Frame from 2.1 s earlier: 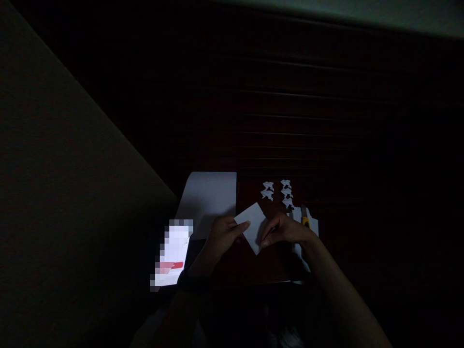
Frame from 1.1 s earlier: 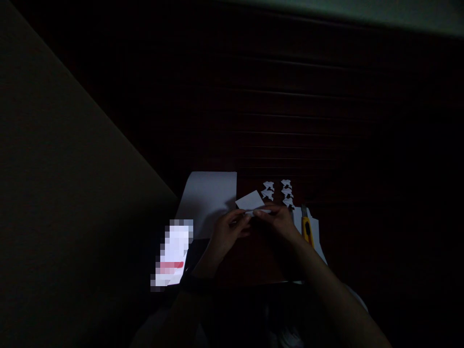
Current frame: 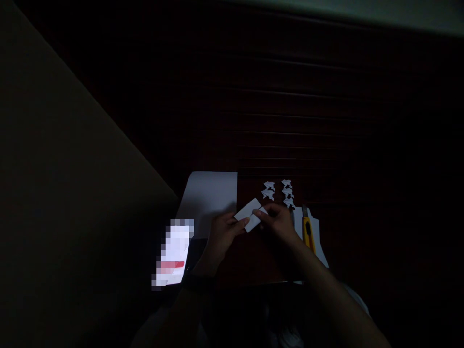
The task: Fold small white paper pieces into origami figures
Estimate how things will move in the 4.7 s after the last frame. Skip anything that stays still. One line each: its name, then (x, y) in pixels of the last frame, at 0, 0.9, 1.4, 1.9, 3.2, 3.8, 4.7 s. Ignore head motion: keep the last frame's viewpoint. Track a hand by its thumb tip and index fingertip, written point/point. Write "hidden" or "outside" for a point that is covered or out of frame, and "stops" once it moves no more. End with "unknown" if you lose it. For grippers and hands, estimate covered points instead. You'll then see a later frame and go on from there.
small white folded paper: (250, 215) (240, 218) (246, 222) (245, 219) (247, 218) (251, 220) (247, 221)
left hand: (250, 220)/(248, 216) (245, 216)/(247, 215) (244, 215)/(242, 210) (240, 212)/(240, 214) (243, 214)/(241, 214) (247, 217)/(239, 212) (242, 213)/(238, 214)
right hand: (258, 212)/(258, 215) (252, 223)/(249, 212) (254, 222)/(250, 210) (261, 212)/(261, 207) (261, 209)/(259, 214) unknown

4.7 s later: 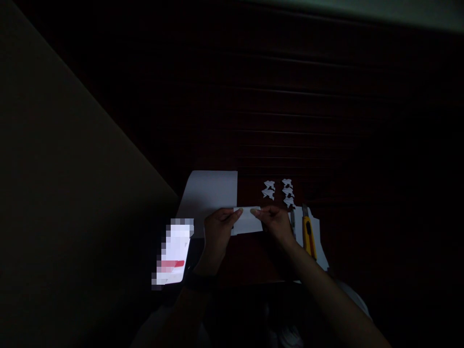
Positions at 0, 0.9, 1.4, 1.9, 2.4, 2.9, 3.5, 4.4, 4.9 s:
left hand: (242, 212)/(238, 213) (245, 212)/(245, 216) (244, 213)/(242, 213) (245, 216)/(241, 218) (246, 215)/(237, 212) (250, 218)/(247, 214) (250, 216)/(250, 212) (250, 217)/(251, 216) (256, 226)/(253, 217)
right hand: (256, 212)/(259, 215) (259, 211)/(262, 216) (259, 210)/(261, 212) (259, 210)/(262, 212) (260, 209)/(263, 202) (259, 214)/(254, 207) (257, 212)/(258, 204) stops

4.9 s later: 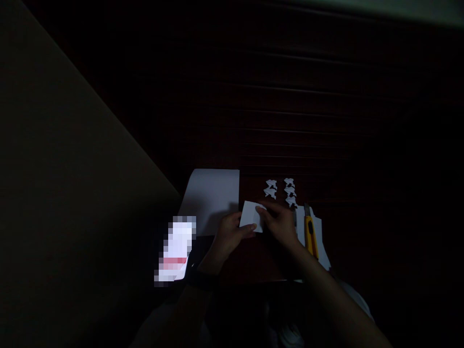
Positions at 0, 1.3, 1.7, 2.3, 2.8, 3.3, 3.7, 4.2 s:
small white folded paper: (252, 217) (253, 217) (253, 215) (250, 207) (252, 215) (240, 204) (244, 204) (247, 202)
left hand: (257, 225)/(254, 216) (258, 226)/(256, 220) (257, 226)/(256, 219) (247, 217)/(244, 221) (249, 221)/(244, 221) (240, 215)/(239, 219) (246, 216)/(245, 221) (244, 214)/(243, 217)
right hand: (262, 209)/(259, 202) (264, 209)/(259, 203) (261, 208)/(262, 197) (261, 209)/(259, 210) (262, 211)/(261, 207) (246, 222)/(247, 217) (252, 218)/(252, 222) (258, 209)/(254, 216)

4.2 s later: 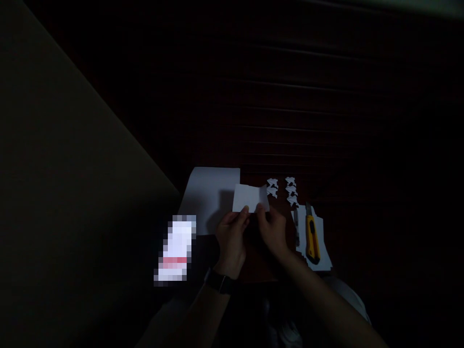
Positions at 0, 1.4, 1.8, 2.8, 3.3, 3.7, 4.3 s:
small white folded paper: (250, 199) (253, 204) (253, 206) (259, 212) (255, 212) (256, 214) (256, 217)
left hand: (247, 211)/(246, 215) (248, 211)/(249, 211) (251, 215)/(248, 214) (251, 215)/(248, 213) (251, 214)/(251, 220) (252, 216)/(253, 220) (253, 220)/(252, 228)
right hand: (262, 207)/(257, 214) (262, 206)/(263, 199) (263, 204)/(261, 208) (261, 223)/(255, 218) (258, 219)/(255, 214) (259, 220)/(256, 214) (258, 222)/(258, 219)

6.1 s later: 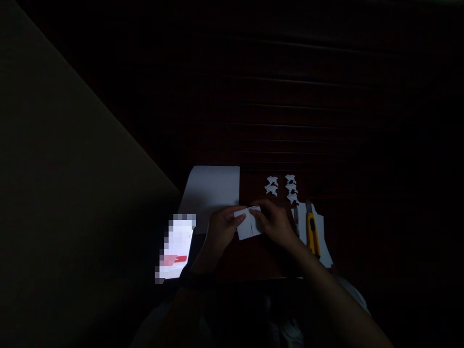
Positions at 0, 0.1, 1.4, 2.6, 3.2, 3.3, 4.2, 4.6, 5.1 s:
right hand: (256, 211)/(252, 205) (256, 212)/(252, 205) (259, 210)/(258, 219) (256, 215)/(258, 223) (255, 222)/(256, 221) (254, 221)/(255, 221) (252, 225)/(252, 217) (252, 227)/(252, 217) (256, 218)/(253, 216)

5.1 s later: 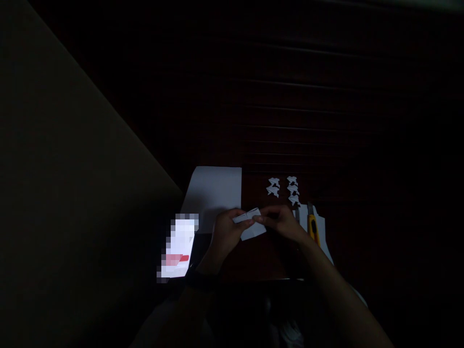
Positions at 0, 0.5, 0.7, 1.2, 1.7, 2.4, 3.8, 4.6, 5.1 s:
small white folded paper: (249, 224) (252, 230) (252, 231) (251, 230) (254, 232) (254, 230) (251, 210) (249, 210) (252, 216)
left hand: (253, 219)/(250, 217) (257, 225)/(254, 222) (257, 226)/(253, 222) (256, 226)/(253, 219) (257, 220)/(258, 211) (255, 217)/(257, 210) (257, 218)/(251, 208) (257, 221)/(250, 207) (257, 229)/(254, 214)
right hand: (258, 220)/(255, 217) (260, 221)/(260, 223) (259, 220)/(260, 223) (258, 219)/(259, 220) (260, 215)/(262, 218) (261, 212)/(261, 214) (261, 211)/(262, 220) (258, 216)/(261, 227) (259, 221)/(267, 225)

